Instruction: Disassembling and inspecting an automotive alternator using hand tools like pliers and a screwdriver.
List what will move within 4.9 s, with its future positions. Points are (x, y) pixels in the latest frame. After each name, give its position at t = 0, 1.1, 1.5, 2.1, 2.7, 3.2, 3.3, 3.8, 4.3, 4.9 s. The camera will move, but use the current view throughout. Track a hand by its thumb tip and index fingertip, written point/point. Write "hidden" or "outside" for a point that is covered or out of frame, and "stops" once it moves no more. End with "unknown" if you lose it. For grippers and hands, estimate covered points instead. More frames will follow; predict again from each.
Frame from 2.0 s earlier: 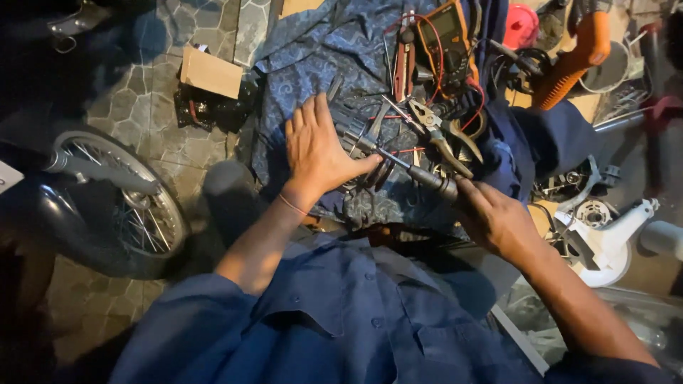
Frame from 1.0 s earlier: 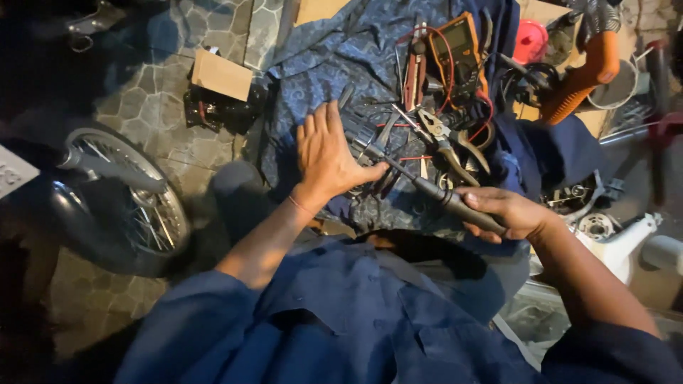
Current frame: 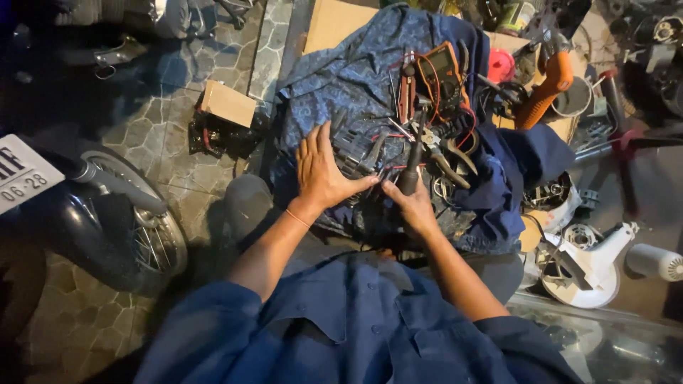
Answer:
grey metal alternator with pulley: (350, 162) (358, 142) (360, 155) (362, 159) stops
black-handled screwdriver: (412, 167) (425, 144) (422, 156) (416, 162) (414, 176) (428, 208) stops
left hand: (374, 186)/(329, 121) (323, 135)/(315, 131) (328, 158)/(317, 150) (373, 194)/(322, 139) (375, 204)/(333, 147) (379, 199)/(332, 147) (380, 199)/(333, 147) (381, 201)/(332, 148) (383, 202)/(333, 149) (377, 201)/(332, 151)
right hand: (384, 183)/(397, 181) (391, 168)/(409, 157) (391, 179)/(407, 171) (385, 192)/(404, 171) (399, 200)/(414, 184) (429, 228)/(430, 202) (428, 228)/(429, 202) (429, 231)/(426, 203) (452, 226)/(450, 203) (439, 222)/(438, 203)

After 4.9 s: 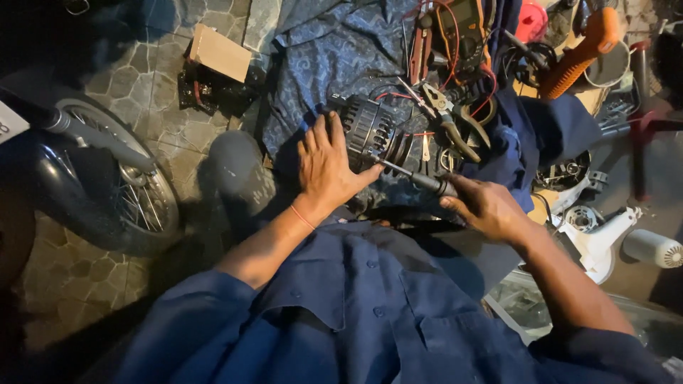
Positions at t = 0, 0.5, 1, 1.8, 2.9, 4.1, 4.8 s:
grey metal alternator with pulley: (367, 129) (364, 128) (364, 129) (365, 131) (364, 133) (366, 111) (362, 113)
black-handled screwdriver: (433, 185) (439, 178) (436, 183) (438, 185) (427, 139) (431, 165) (435, 158)
left hand: (378, 172)/(332, 114) (379, 173)/(332, 113) (378, 172)/(333, 115) (379, 172)/(333, 115) (357, 124)/(340, 87) (398, 131)/(373, 75) (397, 129)/(369, 77)
right hand: (444, 199)/(444, 178) (456, 210)/(464, 184) (449, 190)/(453, 208) (458, 200)/(441, 193) (407, 149)/(408, 146) (433, 182)/(435, 150) (448, 204)/(456, 152)

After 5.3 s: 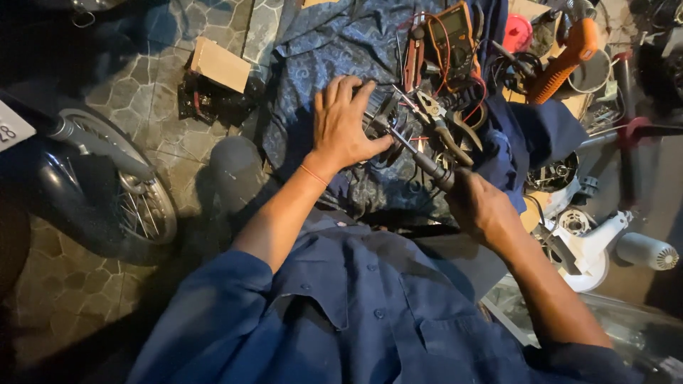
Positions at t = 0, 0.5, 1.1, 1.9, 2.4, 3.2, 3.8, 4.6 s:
black-handled screwdriver: (433, 171) (435, 167) (438, 170) (437, 169) (456, 157) (422, 130) (427, 127) (415, 125)
left hand: (387, 141)/(372, 87) (383, 141)/(371, 87) (384, 139)/(371, 89) (382, 143)/(369, 90) (384, 144)/(368, 92) (362, 85)/(340, 85) (358, 116)/(337, 76) (337, 137)/(316, 84)
right hand: (457, 199)/(457, 174) (445, 190)/(448, 164) (452, 202)/(456, 178) (447, 182)/(439, 177) (441, 194)/(444, 170) (403, 138)/(405, 133) (401, 142)/(401, 140) (388, 149)/(403, 135)

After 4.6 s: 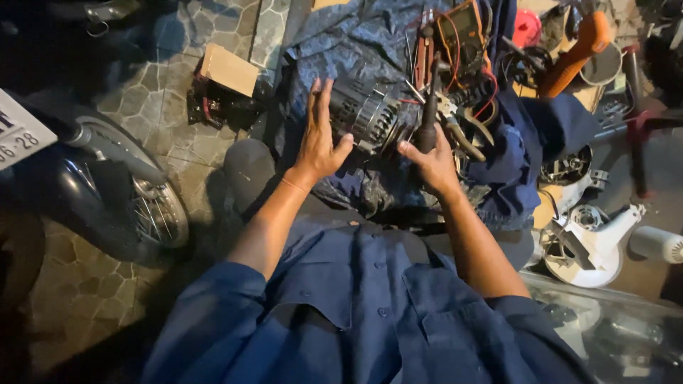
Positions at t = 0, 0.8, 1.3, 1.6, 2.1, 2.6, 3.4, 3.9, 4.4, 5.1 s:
grey metal alternator with pulley: (364, 114) (368, 121) (371, 120) (369, 125) (366, 129) (367, 128) (366, 129) (363, 128) stops
black-handled screwdriver: (428, 121) (431, 180) (445, 155) (440, 152) (437, 159) (439, 159) (443, 154) stops
left hand: (353, 134)/(331, 82) (395, 166)/(351, 100) (416, 121)/(372, 75) (411, 122)/(367, 82) (408, 127)/(365, 87) (409, 129)/(365, 86) (401, 131)/(366, 94) (391, 142)/(363, 100) (392, 136)/(364, 97) (388, 143)/(362, 98)
right hand: (402, 145)/(416, 132) (432, 203)/(435, 181) (446, 174)/(454, 154) (445, 173)/(454, 151) (443, 181)/(452, 158) (445, 182)/(456, 156) (456, 179)/(461, 152) (460, 162)/(463, 179) (454, 177)/(473, 171) (463, 161)/(460, 164)

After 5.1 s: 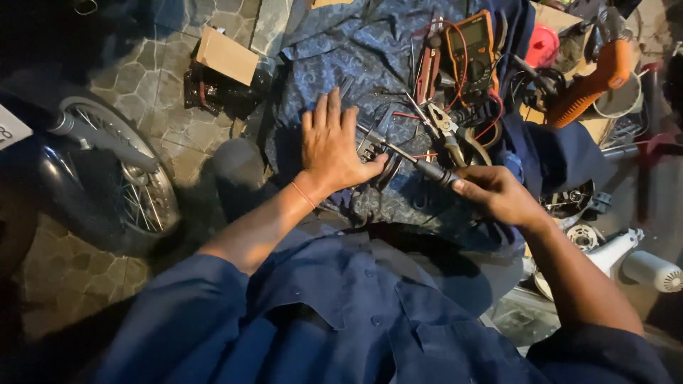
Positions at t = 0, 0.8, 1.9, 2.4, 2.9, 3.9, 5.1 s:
black-handled screwdriver: (440, 175) (444, 173) (409, 216) stops
left hand: (380, 158)/(355, 110) (384, 115)/(373, 77) (378, 195)/(332, 124) (378, 193)/(332, 121) (378, 194)/(333, 121) (362, 184)/(347, 113) (363, 181)/(349, 110)
right hand: (457, 184)/(454, 185) (455, 202)/(449, 169) (415, 238)/(410, 205) (416, 237)/(411, 205) (416, 236)/(413, 202) (423, 214)/(426, 245) (420, 239)/(420, 219)

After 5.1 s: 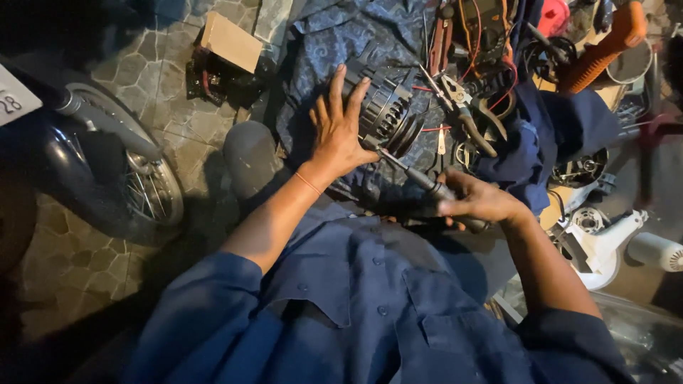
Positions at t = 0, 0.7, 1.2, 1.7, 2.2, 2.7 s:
black-handled screwdriver: (432, 187) (433, 184) (430, 177) (429, 174) (426, 180) (455, 167)
left hand: (378, 157)/(367, 80) (378, 156)/(367, 80) (377, 157)/(367, 81) (377, 158)/(366, 82) (379, 160)/(366, 84) (378, 174)/(361, 101)
right hand: (440, 211)/(438, 192) (438, 197)/(440, 194) (430, 202)/(435, 176) (450, 187)/(412, 165) (422, 187)/(407, 163) (454, 177)/(442, 153)

